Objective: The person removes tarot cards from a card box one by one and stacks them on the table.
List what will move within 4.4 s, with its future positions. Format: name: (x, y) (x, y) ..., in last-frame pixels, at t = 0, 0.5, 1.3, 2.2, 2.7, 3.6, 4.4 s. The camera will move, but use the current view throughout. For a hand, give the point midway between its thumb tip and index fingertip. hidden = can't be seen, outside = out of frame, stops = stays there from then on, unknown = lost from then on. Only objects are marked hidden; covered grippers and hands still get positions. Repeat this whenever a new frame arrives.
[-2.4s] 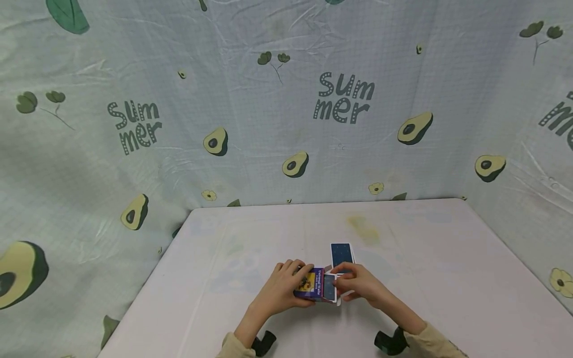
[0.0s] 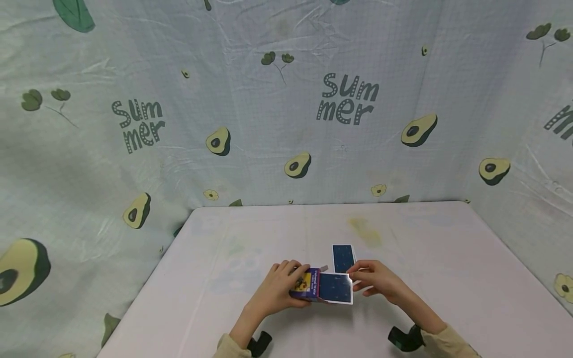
blue-backed tarot card: (334, 287) (335, 288) (338, 288) (341, 281) (347, 275) (355, 261) (353, 255)
right hand: (344, 274) (347, 275) (351, 277) (358, 274) (363, 273) (368, 270) (362, 266)

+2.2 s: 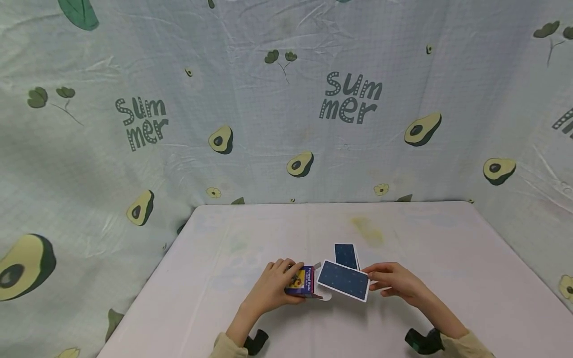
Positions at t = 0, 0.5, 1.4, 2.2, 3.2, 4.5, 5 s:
blue-backed tarot card: (343, 280) (349, 275) (357, 261) (355, 254) (350, 257) stops

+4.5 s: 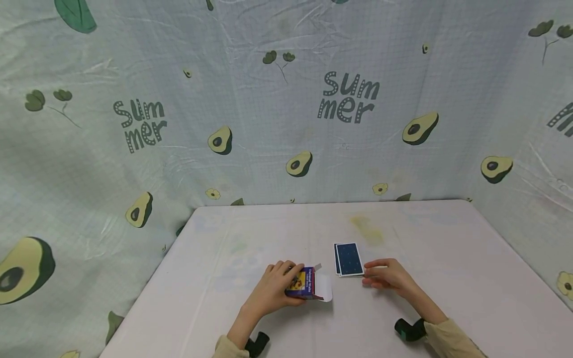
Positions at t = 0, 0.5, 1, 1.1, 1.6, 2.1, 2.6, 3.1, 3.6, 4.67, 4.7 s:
purple tarot card box: (301, 281) (301, 281) (301, 281) (303, 281) (306, 279) (311, 276) (315, 278) (320, 284) (320, 284) (311, 279) (311, 279)
left hand: (301, 284) (301, 284) (303, 283) (303, 282) (307, 281) (313, 277) (317, 281) (322, 286) (322, 286) (313, 281) (313, 281)
right hand: (361, 270) (360, 270) (356, 269) (354, 269) (346, 270) (337, 270) (334, 274) (332, 279) (333, 280) (339, 272) (339, 272)

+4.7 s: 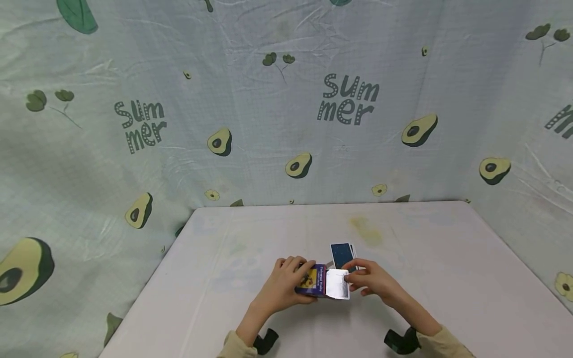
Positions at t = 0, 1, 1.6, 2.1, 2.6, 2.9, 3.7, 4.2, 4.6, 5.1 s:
purple tarot card box: (311, 279) (304, 284) (301, 282) stops
blue-backed tarot card: (336, 283) (338, 289) (340, 289) (342, 286) (344, 278) (345, 275) (349, 262) stops
left hand: (313, 282) (306, 285) (304, 284) stops
right hand: (339, 273) (350, 278) (354, 278) (359, 276) (361, 274) (362, 274) (361, 270) (357, 267) stops

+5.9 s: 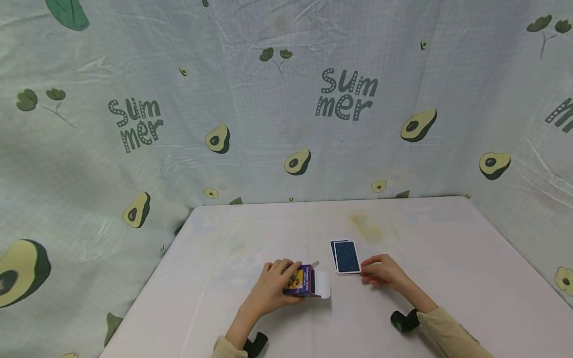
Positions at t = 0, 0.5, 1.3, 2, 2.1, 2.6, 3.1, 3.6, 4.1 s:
purple tarot card box: (297, 279) (297, 279) (297, 280) (298, 279) (299, 280) (303, 278) (305, 279) (307, 280) (311, 282)
left hand: (300, 281) (300, 281) (299, 281) (300, 281) (301, 281) (305, 280) (308, 281) (309, 282) (313, 284)
right hand: (358, 269) (360, 269) (360, 267) (355, 268) (353, 268) (343, 274) (334, 273) (331, 275) (324, 279)

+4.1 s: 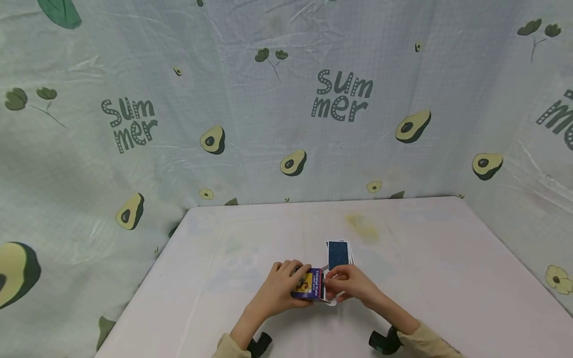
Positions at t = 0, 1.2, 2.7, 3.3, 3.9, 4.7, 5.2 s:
purple tarot card box: (306, 283) (305, 285) (298, 286) (296, 285) (292, 286) (289, 284) (287, 282)
blue-backed tarot card: (323, 285) (327, 288) (335, 290) (337, 288) (338, 275) (342, 265) (344, 257)
left hand: (309, 285) (307, 287) (300, 289) (298, 287) (295, 288) unknown
right hand: (320, 280) (323, 278) (345, 277) (350, 277) (353, 271) (357, 266) (356, 265)

